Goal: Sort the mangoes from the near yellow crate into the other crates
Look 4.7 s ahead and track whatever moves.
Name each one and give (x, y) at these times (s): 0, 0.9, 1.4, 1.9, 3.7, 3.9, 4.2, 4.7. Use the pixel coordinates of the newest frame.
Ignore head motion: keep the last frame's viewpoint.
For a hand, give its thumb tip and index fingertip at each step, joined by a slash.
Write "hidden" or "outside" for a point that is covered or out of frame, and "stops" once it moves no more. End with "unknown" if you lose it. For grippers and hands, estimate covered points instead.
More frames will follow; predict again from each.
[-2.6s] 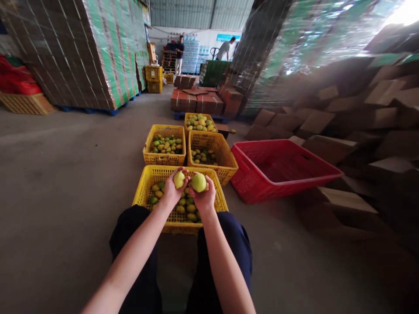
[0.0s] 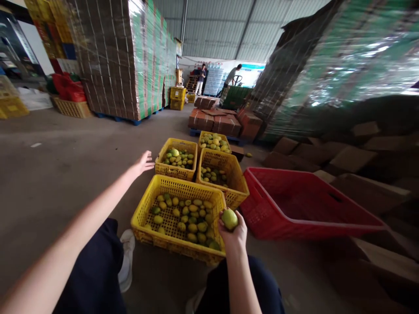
large yellow-green mango: (229, 219) (212, 180) hidden hidden hidden hidden hidden hidden
yellow mango: hidden hidden hidden hidden (227, 197) (226, 193) (211, 186) (204, 191)
pale yellow-green mango: hidden hidden hidden hidden hidden (182, 214) (187, 182) (187, 184)
left hand: (155, 155)/(157, 158) (151, 221)/(151, 217) (160, 231)/(156, 229) (165, 209)/(162, 203) unknown
right hand: (233, 211)/(231, 209) (216, 185)/(213, 186) (229, 201)/(230, 199) (220, 200)/(220, 200) (233, 192)/(229, 188) (232, 189)/(228, 182) (217, 183)/(212, 180) (197, 193)/(207, 184)

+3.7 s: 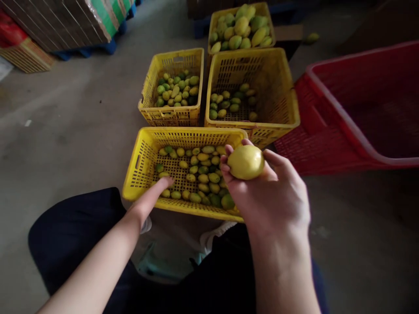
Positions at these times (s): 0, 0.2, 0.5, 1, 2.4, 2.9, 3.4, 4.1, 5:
yellow mango: (245, 162) (241, 156) (198, 154) (175, 175) (170, 156) (174, 156) (168, 157) (167, 171) hidden
pale yellow-green mango: hidden (179, 178) (141, 157) (131, 166) (147, 150) (149, 152) (147, 155) (148, 161) (143, 173)
right hand: (263, 149)/(252, 141) (259, 145)/(249, 126) (211, 143)/(199, 137) (156, 184)/(185, 152) (176, 160)/(180, 150) (185, 156)/(187, 152) (164, 164)/(172, 154) (162, 163)/(168, 152) (128, 181)/(135, 160)

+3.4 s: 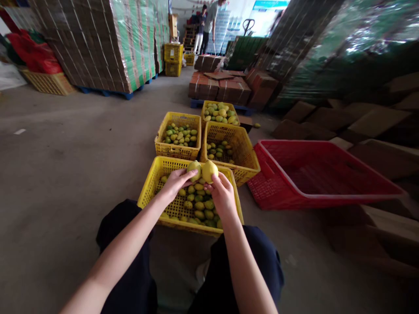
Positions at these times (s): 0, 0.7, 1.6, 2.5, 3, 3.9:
yellow mango: (209, 172) (204, 181) hidden (181, 171) (179, 173) (185, 174)
pale yellow-green mango: (194, 170) (189, 175) (188, 181) (197, 173) (193, 174) (206, 181)
left hand: (198, 169)/(199, 170) (189, 163)/(196, 168) (183, 168)/(191, 160) (176, 160)/(177, 161) (171, 158)/(179, 161) (181, 166)/(185, 158)
right hand: (212, 174)/(209, 171) (206, 175)/(203, 171) (179, 185)/(187, 171) (190, 179)/(201, 169) (192, 177)/(196, 171) (211, 171)/(207, 169)

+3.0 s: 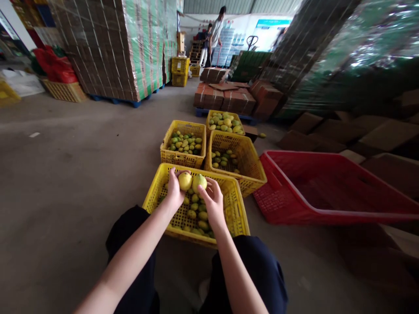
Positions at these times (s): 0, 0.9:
pale yellow-green mango: (199, 183) (211, 190)
left hand: (177, 166)/(184, 169) (186, 174)/(190, 167)
right hand: (198, 186)/(202, 180) (216, 180)/(212, 178)

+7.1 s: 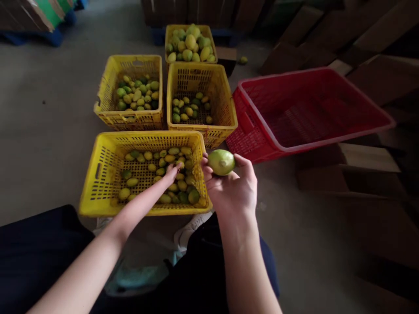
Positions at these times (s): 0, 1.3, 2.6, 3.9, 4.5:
large green mango: (221, 162) (131, 161) (126, 155) (143, 159) (139, 163)
small yellow mango: hidden (97, 165) (107, 144) (101, 163) (107, 165)
left hand: (181, 157)/(178, 162) (104, 183)/(99, 153) (103, 152)/(104, 142) (91, 158)/(104, 145) (102, 144)/(113, 150)
right hand: (234, 152)/(222, 154) (116, 179)/(138, 146) (128, 154)/(138, 152) (150, 137)/(143, 148) (148, 137)/(137, 149)

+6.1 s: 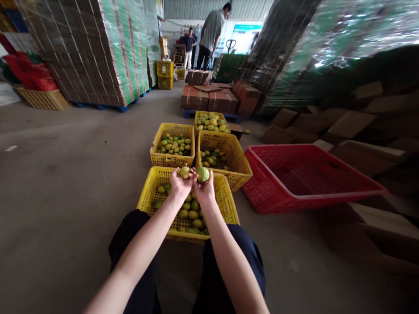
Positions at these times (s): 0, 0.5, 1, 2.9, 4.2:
large green mango: (203, 174) (208, 178) (204, 176) (259, 194) (219, 173)
small yellow mango: (185, 173) (187, 174) (185, 173) (163, 238) hidden
left hand: (181, 167)/(186, 164) (187, 163)/(190, 167) (182, 167)/(187, 160) (173, 206)/(167, 215) (158, 221)/(158, 230)
right hand: (208, 167)/(199, 165) (216, 167)/(206, 168) (211, 168)/(206, 166) (265, 186)/(260, 181) (223, 173)/(223, 172)

